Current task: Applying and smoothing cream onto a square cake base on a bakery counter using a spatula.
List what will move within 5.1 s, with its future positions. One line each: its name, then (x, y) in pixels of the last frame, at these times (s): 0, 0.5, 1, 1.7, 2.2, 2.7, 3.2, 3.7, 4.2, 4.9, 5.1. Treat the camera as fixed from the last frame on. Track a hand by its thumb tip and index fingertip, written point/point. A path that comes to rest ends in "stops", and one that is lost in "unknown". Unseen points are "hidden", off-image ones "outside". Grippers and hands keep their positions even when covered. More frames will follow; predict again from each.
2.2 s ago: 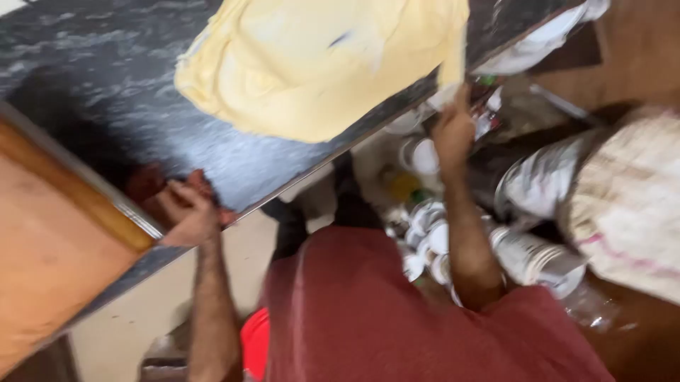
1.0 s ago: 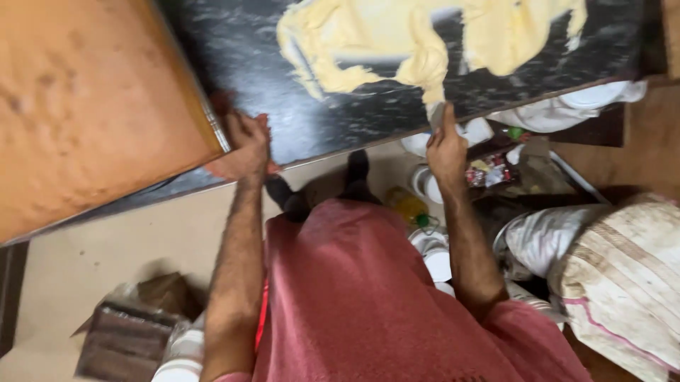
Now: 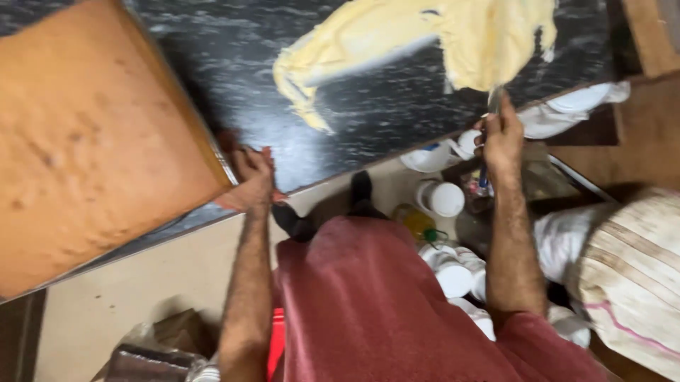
blue-handled metal spatula: (493, 90) (352, 71) (415, 109) (438, 105) (431, 105) (536, 77) (331, 133) (431, 120) (456, 87) (470, 87) (514, 79)
reddish-orange cloth: (255, 161) (262, 160) (250, 165) (253, 168) (245, 170) (214, 176) (261, 166) (257, 167) (265, 160) (239, 171) (235, 165)
left hand: (250, 144)/(242, 143) (246, 144)/(230, 133) (249, 148)/(232, 139) (242, 151)/(234, 156) (250, 157)/(230, 153) (203, 163)/(202, 175) (247, 151)/(240, 158) (244, 150)/(238, 158) (251, 148)/(248, 156) (230, 157)/(229, 171) (223, 154)/(224, 171)
right hand: (482, 116)/(492, 90) (370, 86)/(369, 55) (436, 156)/(430, 129) (446, 146)/(443, 121) (440, 120)/(438, 114) (529, 98)/(543, 73) (344, 143)/(347, 119) (441, 149)/(432, 120) (453, 123)/(451, 98) (464, 115)/(460, 117) (511, 125)/(502, 103)

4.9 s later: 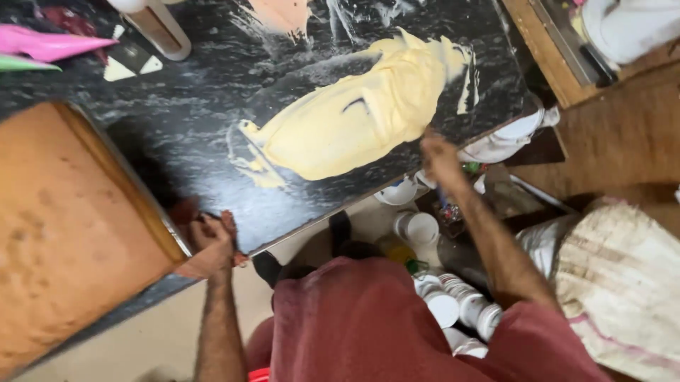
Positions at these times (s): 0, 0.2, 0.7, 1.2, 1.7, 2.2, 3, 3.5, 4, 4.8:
blue-handled metal spatula: (427, 120) (464, 109) (406, 120) (385, 156) (445, 120) (413, 108) (412, 123) (410, 99) (405, 151) (350, 127)
reddish-orange cloth: (218, 225) (213, 220) (226, 216) (227, 218) (228, 216) (238, 212) (237, 209) (227, 219) (217, 216) (265, 201)
left hand: (208, 213)/(208, 226) (200, 211)/(203, 227) (217, 206)/(217, 222) (214, 204)/(207, 207) (212, 202)/(216, 219) (222, 200)/(220, 209) (229, 203)/(227, 214) (213, 209)/(216, 226) (204, 203)/(204, 216) (265, 183)/(245, 180)
right hand: (426, 145)/(423, 147) (469, 150)/(459, 131) (424, 148)/(419, 129) (422, 189)/(400, 160) (455, 148)/(444, 126) (412, 133)/(412, 119) (420, 157)/(414, 135) (408, 128)/(406, 109) (430, 185)/(420, 161) (367, 158)/(360, 126)

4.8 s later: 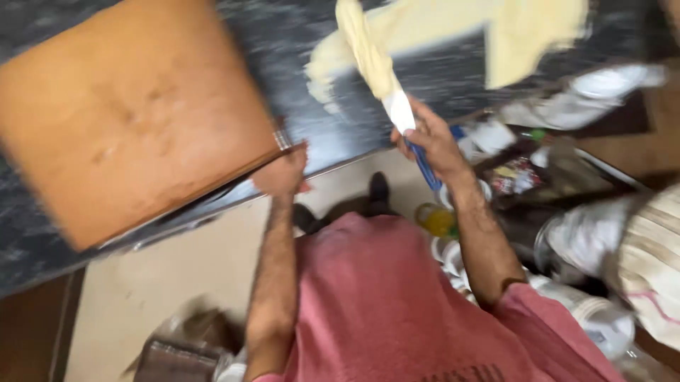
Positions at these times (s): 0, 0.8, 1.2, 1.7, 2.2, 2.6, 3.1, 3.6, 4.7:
blue-handled metal spatula: (393, 98) (416, 77) (384, 157) (394, 106) (513, 91) (458, 122) (479, 79) (484, 77) (413, 117)
square sponge cake on a board: (138, 117) (138, 117) (138, 117) (138, 117) (138, 117) (138, 117) (138, 117) (153, 108) (151, 135)
reddish-orange cloth: (300, 164) (285, 165) (293, 156) (278, 168) (276, 175) (286, 170) (230, 207) (69, 196) (82, 228)
left hand: (302, 146)/(283, 142) (269, 151)/(253, 142) (282, 149)/(266, 144) (271, 158)/(254, 147) (272, 167)/(263, 158) (281, 159)/(268, 150) (201, 203)/(205, 213) (120, 206)/(110, 205) (97, 220)/(126, 197)
right hand: (406, 131)/(404, 98) (418, 102)/(428, 77) (408, 178)/(403, 161) (407, 154)/(409, 128) (521, 116)/(511, 103) (451, 160)/(468, 139) (478, 122)/(478, 95) (494, 122)/(486, 96) (453, 144)/(439, 117)

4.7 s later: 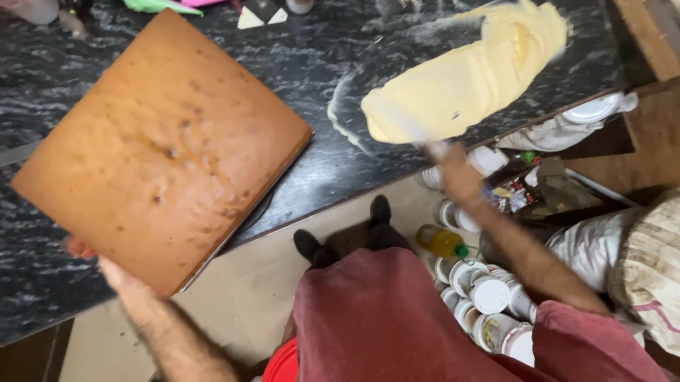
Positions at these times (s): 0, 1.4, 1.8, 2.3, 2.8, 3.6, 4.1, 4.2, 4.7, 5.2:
blue-handled metal spatula: (416, 133) (482, 97) (469, 96) (361, 134) (396, 167) (382, 169) (405, 121) (419, 141) (496, 105) (410, 118)
square sponge cake on a board: (167, 152) (157, 144) (160, 144) (148, 146) (148, 147) (187, 135) (186, 117) (212, 129) (188, 158) (203, 122)
left hand: (96, 238)/(125, 214) (142, 248)/(151, 227) (148, 250)/(154, 229) (139, 252)/(145, 227) (138, 245)/(141, 220) (154, 228)/(172, 192) (151, 220)/(172, 175) (157, 215)/(177, 174) (146, 236)/(150, 198) (153, 207)/(171, 167)
right hand: (456, 159)/(442, 133) (470, 137)/(468, 130) (461, 135)/(452, 131) (394, 168)/(390, 157) (416, 211)/(406, 183) (392, 189)/(389, 168) (398, 165)/(404, 138) (430, 174)/(436, 150) (528, 142)/(520, 124) (430, 162)/(416, 138)

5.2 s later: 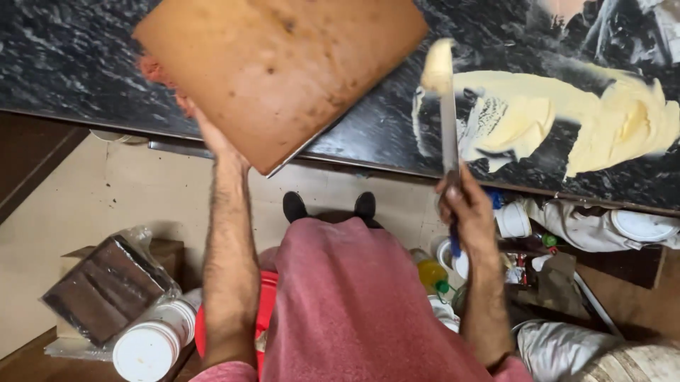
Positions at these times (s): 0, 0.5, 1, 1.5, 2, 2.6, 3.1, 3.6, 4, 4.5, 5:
blue-handled metal spatula: (449, 143) (381, 103) (337, 124) (517, 171) (398, 129) (399, 101) (404, 117) (417, 112) (550, 143) (548, 179) (455, 163)
square sponge cake on a board: (282, 42) (291, 33) (284, 42) (240, 51) (293, 63) (305, 57) (286, 74) (298, 64) (272, 38) (260, 43) (267, 42)
left hand: (184, 100)/(217, 75) (191, 90)/(225, 73) (190, 96)/(225, 76) (165, 85)/(196, 60) (202, 107)/(232, 87) (209, 98)/(241, 83) (243, 135)/(280, 111) (226, 110)/(255, 91) (221, 115)/(249, 98) (219, 111)/(247, 89) (228, 116)/(250, 97)
right hand: (447, 190)/(446, 164) (405, 162)/(398, 134) (368, 178)/(358, 147) (511, 201)/(519, 186) (421, 185)/(421, 154) (415, 150)/(402, 119) (428, 162)/(411, 138) (427, 180)/(428, 151) (537, 188)/(561, 159) (535, 206)/(554, 194) (459, 191)/(463, 166)

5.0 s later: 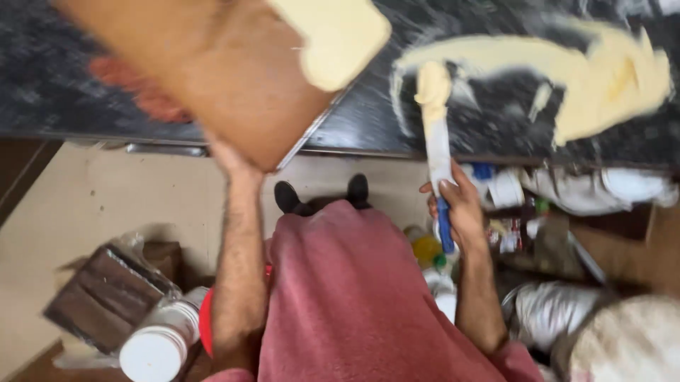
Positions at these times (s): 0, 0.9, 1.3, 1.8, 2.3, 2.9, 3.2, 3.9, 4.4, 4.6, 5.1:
blue-handled metal spatula: (438, 151) (393, 66) (377, 122) (398, 77) (359, 92) (536, 154) (549, 155) (459, 134) (458, 130) (519, 135) (402, 134)
square sponge cake on a board: (234, 37) (286, 44) (253, 61) (255, 50) (246, 55) (227, 54) (203, 54) (226, 37) (204, 29) (186, 46) (196, 55)
left hand: (199, 118)/(222, 97) (219, 103)/(247, 85) (245, 130)/(279, 106) (168, 128)/(201, 105) (185, 135)/(208, 112) (160, 132)/(188, 106) (143, 133)/(162, 111) (165, 123)/(195, 99) (258, 142)/(246, 138) (245, 146)/(235, 146) (256, 145)/(249, 137)
right hand: (442, 180)/(446, 153) (418, 125)/(411, 96) (407, 162)/(391, 140) (417, 143)/(414, 113) (386, 153)/(378, 124) (535, 202)/(541, 182) (541, 197)/(548, 183) (477, 175)/(471, 168) (462, 173)/(466, 159) (487, 171)/(492, 150) (460, 170)/(465, 157)

